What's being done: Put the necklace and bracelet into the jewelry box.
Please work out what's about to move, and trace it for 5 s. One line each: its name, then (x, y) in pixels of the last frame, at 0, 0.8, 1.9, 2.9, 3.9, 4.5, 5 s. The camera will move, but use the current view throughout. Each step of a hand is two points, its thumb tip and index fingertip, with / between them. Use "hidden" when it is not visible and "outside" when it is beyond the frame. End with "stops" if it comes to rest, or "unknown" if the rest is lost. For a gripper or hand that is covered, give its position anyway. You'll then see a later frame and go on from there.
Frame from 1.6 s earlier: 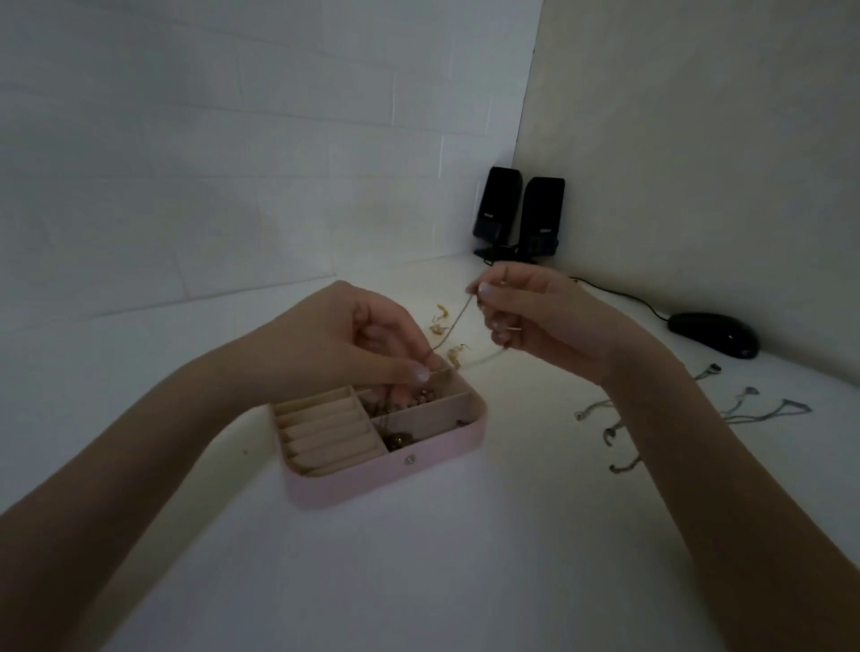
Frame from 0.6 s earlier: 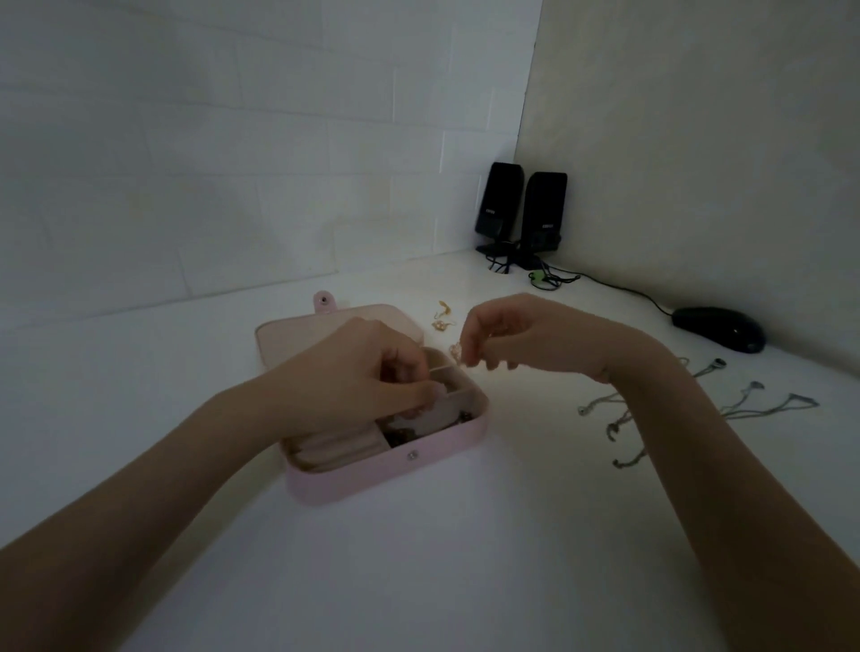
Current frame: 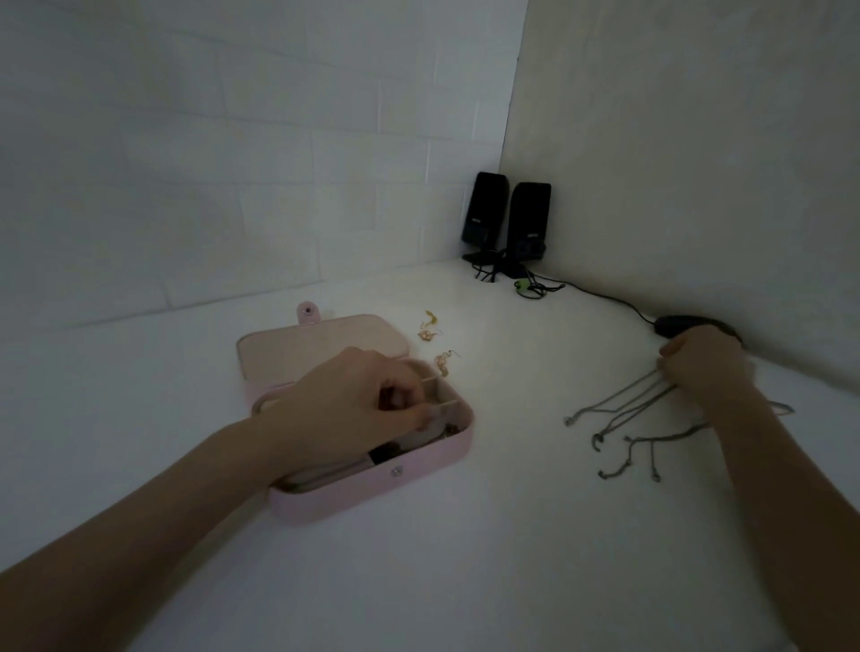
thin chain necklace with pale pendant: (629, 393) (600, 373) (438, 323) (429, 342) (438, 375) (432, 384) (439, 403)
left hand: (443, 406)/(414, 428) (436, 371)/(433, 380) (379, 351)/(382, 358) (440, 379)/(424, 354) (436, 399)/(426, 361) (464, 410)/(404, 369) (438, 412)/(428, 393)
right hand: (669, 361)/(673, 362) (598, 295)/(588, 280) (534, 311)/(499, 302) (456, 289)/(468, 275) (454, 357)/(449, 344) (438, 368)/(430, 349) (473, 392)/(435, 386)

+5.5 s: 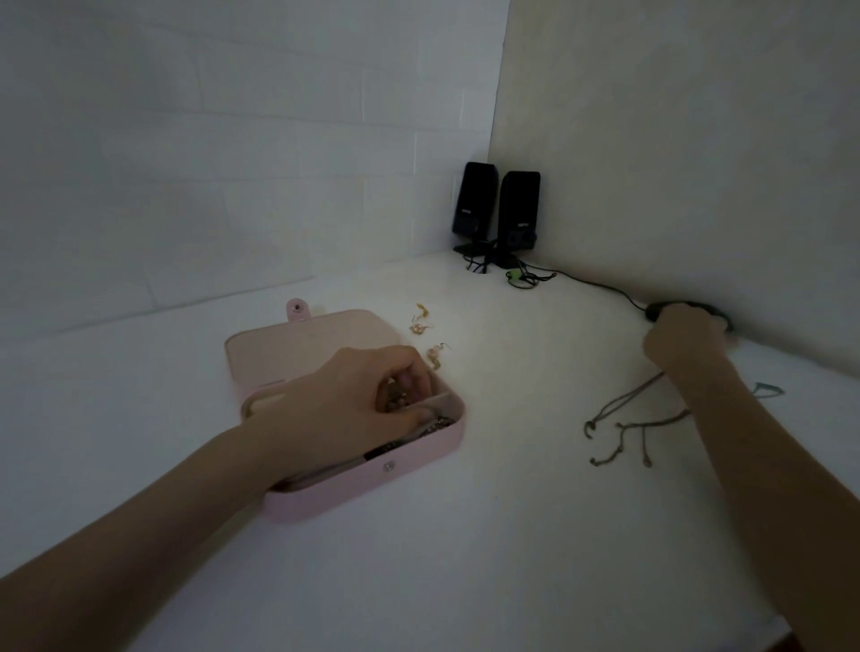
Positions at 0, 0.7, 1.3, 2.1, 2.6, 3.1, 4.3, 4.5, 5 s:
silver chain necklace with dark pendant: (634, 393) (543, 375) (439, 311) (403, 359) (383, 387) (387, 389) (396, 425) (402, 436) (380, 457)
left hand: (453, 406)/(436, 397) (421, 364)/(416, 346) (409, 345)/(430, 350) (412, 419)/(412, 415) (388, 469)/(382, 458) (391, 416)/(393, 415) (395, 415)/(398, 409) (400, 439)/(407, 433) (387, 416)/(366, 417)
right hand: (666, 338)/(675, 333) (506, 287)/(490, 275) (503, 270)/(511, 253) (432, 287)/(435, 255) (414, 292)/(410, 257) (416, 290)/(410, 256) (420, 383)/(406, 362) (436, 405)/(414, 388) (414, 430)/(390, 430)

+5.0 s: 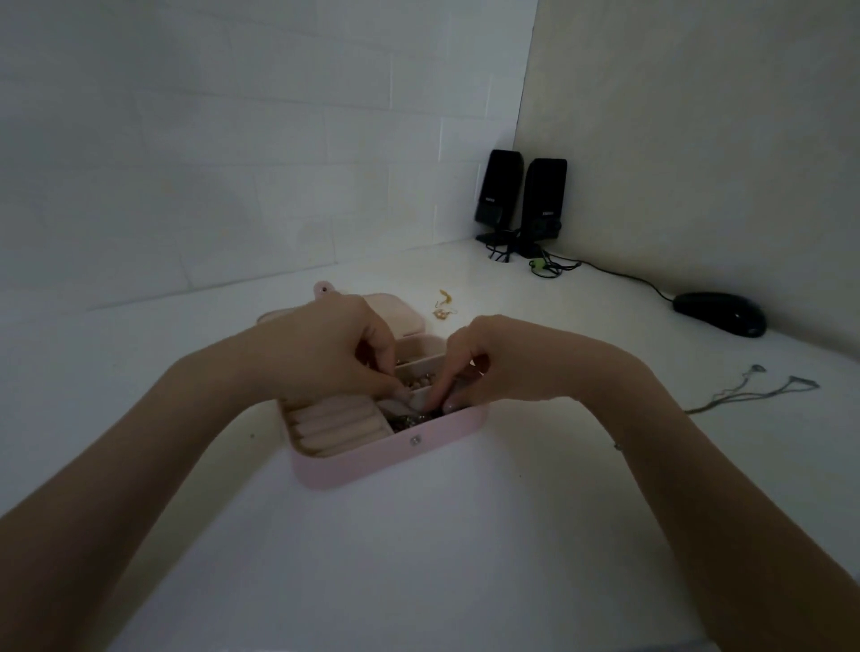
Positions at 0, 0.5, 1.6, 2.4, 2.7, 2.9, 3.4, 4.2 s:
silver chain necklace with dark pendant: (422, 414) (441, 408) hidden hidden hidden hidden hidden hidden
fine silver necklace with small pendant: (731, 389) (731, 389) (711, 397) (525, 361) (440, 283) (474, 317) (434, 322) (412, 362)
left hand: (415, 393)/(394, 393) (436, 397)/(415, 403) (448, 370)/(460, 367) (450, 341)/(448, 303) (429, 310)/(448, 335) (421, 317)/(442, 343) (419, 302)/(432, 301) (438, 348)/(449, 327)
right hand: (440, 408)/(417, 407) (461, 395)/(464, 387) (770, 361)/(768, 355) (492, 299)/(480, 284) (472, 253)/(463, 232) (537, 264)/(543, 247) (449, 272)/(447, 246) (425, 322)/(403, 294)

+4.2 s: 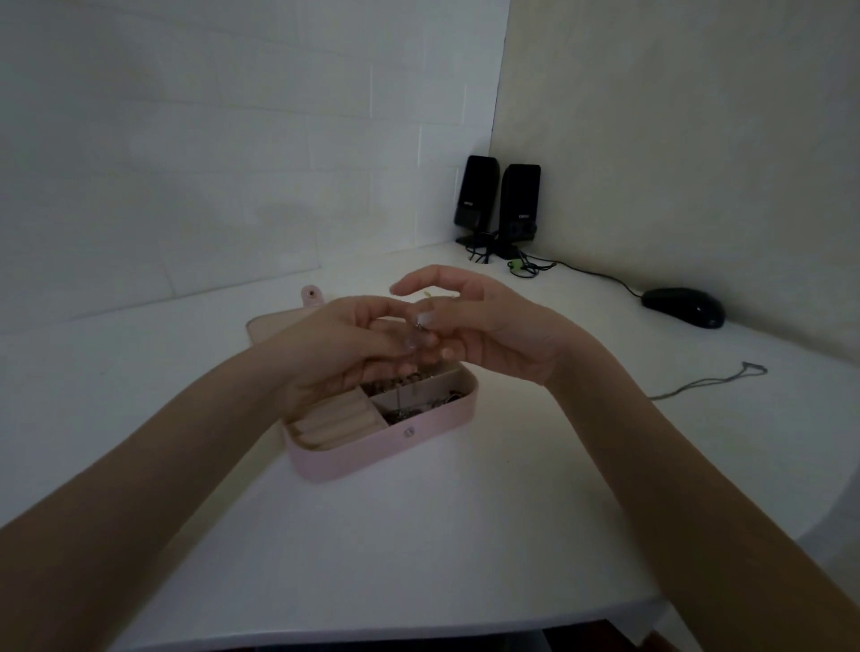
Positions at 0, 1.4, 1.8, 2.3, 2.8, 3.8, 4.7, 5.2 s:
fine silver necklace with small pendant: (406, 356) (425, 305) (462, 296) (460, 318) (442, 302) hidden hidden hidden
long silver chain necklace: (683, 389) (683, 389) (683, 389) (683, 389) (683, 389) (683, 389) (665, 398) (564, 362)
left hand: (428, 343)/(437, 324) (439, 345)/(447, 305) (428, 336)/(444, 341) (419, 408)/(434, 411) (430, 349)/(439, 331) (460, 363)/(466, 363) (467, 370)/(469, 379) (431, 329)/(426, 300)
right hand: (416, 320)/(393, 293) (443, 270)/(436, 246) (524, 251)/(534, 237) (486, 245)/(497, 230) (455, 280)/(450, 263) (634, 306)/(614, 287) (702, 361)/(694, 351) (525, 316)/(511, 302)

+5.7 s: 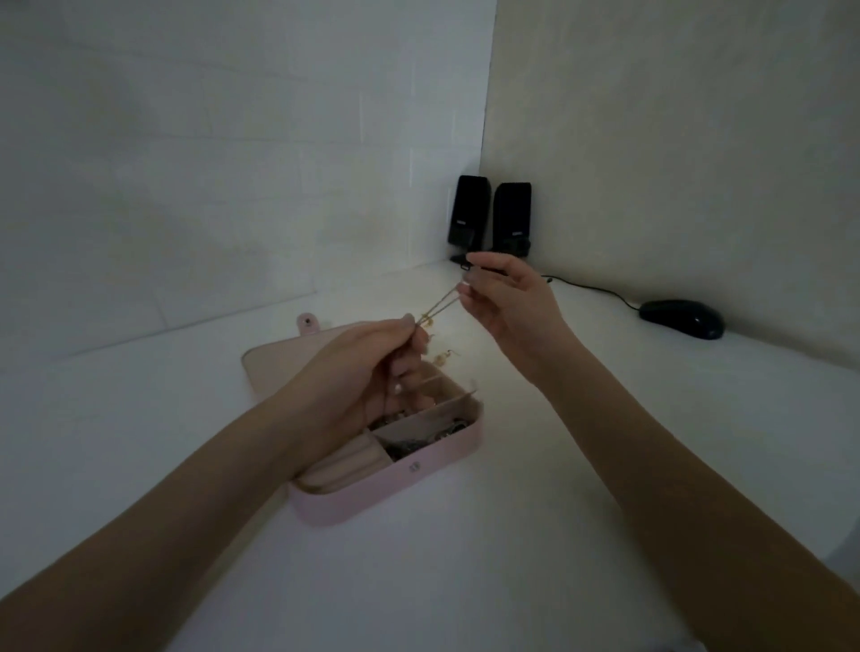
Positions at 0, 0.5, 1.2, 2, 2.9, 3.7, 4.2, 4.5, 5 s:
long silver chain necklace: (430, 313) (500, 341) (522, 413) (478, 378) (430, 455) hidden hidden hidden hidden
gold dangling earring: (427, 338) (427, 338) (427, 338) (427, 338) (427, 338) (427, 338) (405, 309) (375, 323) (378, 331)
left hand: (420, 314)/(429, 348) (410, 325)/(431, 347) (427, 404)/(428, 412) (466, 401)/(463, 363) (409, 470)/(418, 456) (368, 334)/(383, 338) (349, 322)/(363, 323) (359, 313)/(376, 321) (361, 326)/(360, 323)
right hand: (467, 272)/(468, 258) (545, 300)/(561, 288) (524, 299)/(539, 285) (436, 279)/(440, 258) (478, 366)/(439, 359) (442, 330)/(439, 321) (408, 305)/(410, 301) (379, 329)/(359, 313) (386, 332)/(364, 321)

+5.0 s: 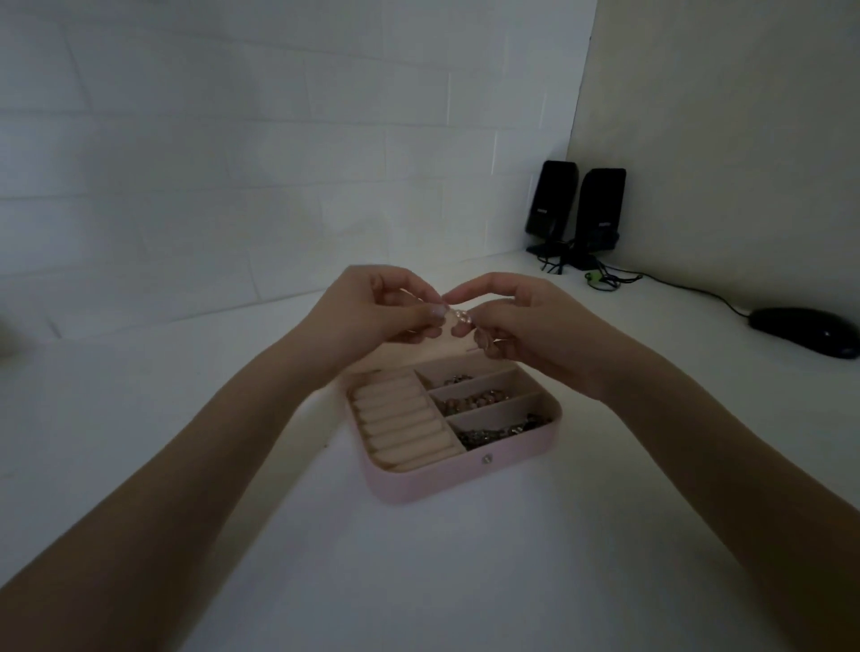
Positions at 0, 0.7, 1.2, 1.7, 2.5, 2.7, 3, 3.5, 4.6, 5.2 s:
gold dangling earring: (460, 317) (401, 368) (390, 374) (396, 374) (392, 384) (393, 385) (394, 383) (398, 392) stops
gold dangling earring: (516, 351) (516, 351) (516, 351) (516, 351) (516, 351) (516, 351) (516, 351) (516, 351) (512, 349) (412, 362)
left hand: (442, 311)/(441, 308) (380, 359)/(380, 358) (389, 344)/(386, 345) (381, 361)/(381, 361) (386, 375)/(385, 367) (386, 372)/(386, 352) (391, 376)/(391, 355) (387, 377)/(392, 358) (379, 369)/(383, 353) (401, 353)/(417, 350)
right hand: (466, 319)/(444, 306) (416, 356)/(400, 362) (385, 374)/(390, 378) (388, 381)/(384, 376) (394, 382)/(384, 385) (395, 383)/(383, 382) (398, 384)/(378, 376) (533, 292)/(520, 297) (519, 337)/(517, 341) (417, 348)/(413, 342)

